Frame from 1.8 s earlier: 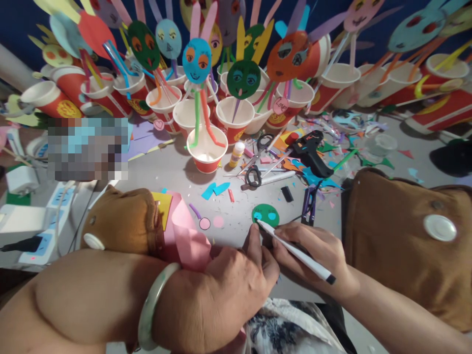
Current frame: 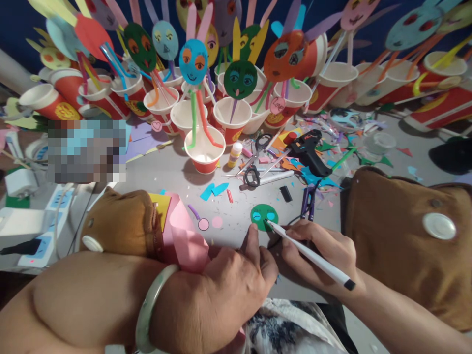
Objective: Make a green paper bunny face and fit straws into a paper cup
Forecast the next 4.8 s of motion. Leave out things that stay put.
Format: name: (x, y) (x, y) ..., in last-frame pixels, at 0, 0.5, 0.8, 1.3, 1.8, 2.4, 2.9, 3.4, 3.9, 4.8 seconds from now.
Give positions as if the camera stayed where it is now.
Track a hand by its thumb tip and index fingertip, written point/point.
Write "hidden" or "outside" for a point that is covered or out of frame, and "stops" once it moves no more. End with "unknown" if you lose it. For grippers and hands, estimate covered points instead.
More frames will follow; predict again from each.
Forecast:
white marker pen with black tip: (310, 255) (314, 254) (318, 255) (311, 250) (314, 255) (309, 252) (309, 250) (314, 252) (305, 251) (299, 250)

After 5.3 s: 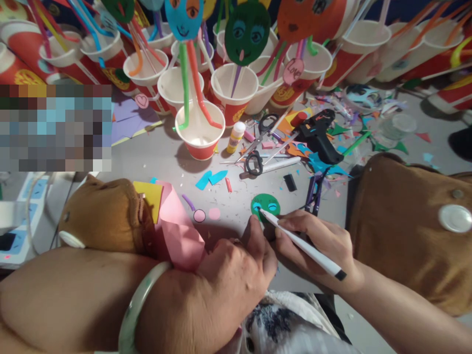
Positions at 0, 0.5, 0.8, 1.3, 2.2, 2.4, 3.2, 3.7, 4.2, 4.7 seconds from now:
white marker pen with black tip: (302, 244) (304, 246) (305, 245) (317, 248) (323, 245) (321, 244) (326, 243) (322, 242) (326, 244) (327, 244)
right hand: (278, 229)/(282, 233) (278, 231)/(283, 235) (278, 229)/(286, 235) (288, 229)/(292, 231) (293, 226)/(297, 228) (293, 225)/(297, 227) (297, 223)/(302, 229) (294, 223)/(299, 228) (295, 225)/(300, 231) (297, 223)/(303, 229)

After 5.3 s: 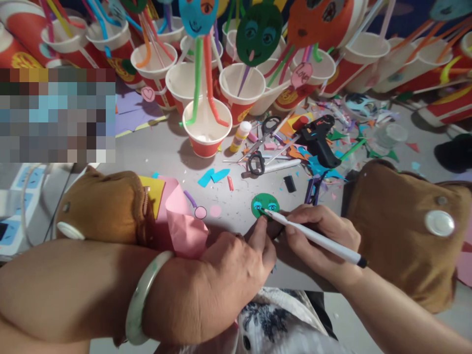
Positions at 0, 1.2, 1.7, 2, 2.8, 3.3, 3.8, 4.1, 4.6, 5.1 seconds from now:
white marker pen with black tip: (313, 236) (328, 241) (336, 234) (331, 233) (329, 233) (337, 238) (319, 240) (308, 235) (311, 234) (339, 234)
right hand: (288, 223)/(291, 222) (297, 224)/(301, 224) (303, 216)/(308, 223) (300, 216)/(307, 222) (298, 216)/(304, 221) (301, 219)/(308, 224) (288, 224)/(293, 227) (281, 222)/(284, 223) (282, 220)/(287, 222) (302, 219)/(312, 219)

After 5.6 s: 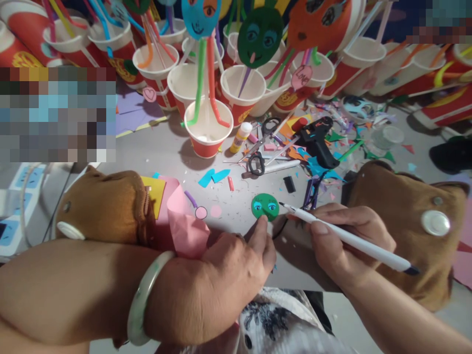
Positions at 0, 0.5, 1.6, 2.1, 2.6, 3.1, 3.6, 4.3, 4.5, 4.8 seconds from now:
white marker pen with black tip: (347, 237) hidden (308, 227) (324, 228) (317, 232) (316, 232) (315, 235) (313, 235) stops

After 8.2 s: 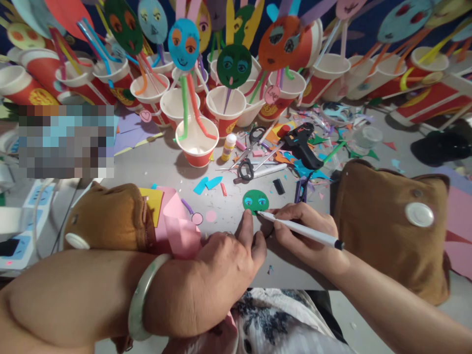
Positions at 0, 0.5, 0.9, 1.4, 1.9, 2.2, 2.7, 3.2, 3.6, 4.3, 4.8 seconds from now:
white marker pen with black tip: (300, 228) (303, 228) (306, 228) (306, 226) (342, 207) (345, 196) (345, 195) (341, 196) stops
left hand: (245, 261)/(259, 228) (244, 263)/(259, 230) (244, 265)/(259, 230) (244, 261)/(258, 229) (243, 268)/(258, 232) (240, 272)/(257, 233) (238, 288)/(257, 232) (237, 293)/(256, 231) stops
right hand: (276, 221)/(280, 222) (278, 219)/(282, 222) (280, 218)/(285, 222) (281, 217)/(287, 223) (314, 198)/(323, 207) (318, 191)/(329, 198) (315, 190)/(329, 197) (312, 190)/(324, 197) (311, 190)/(321, 197) stops

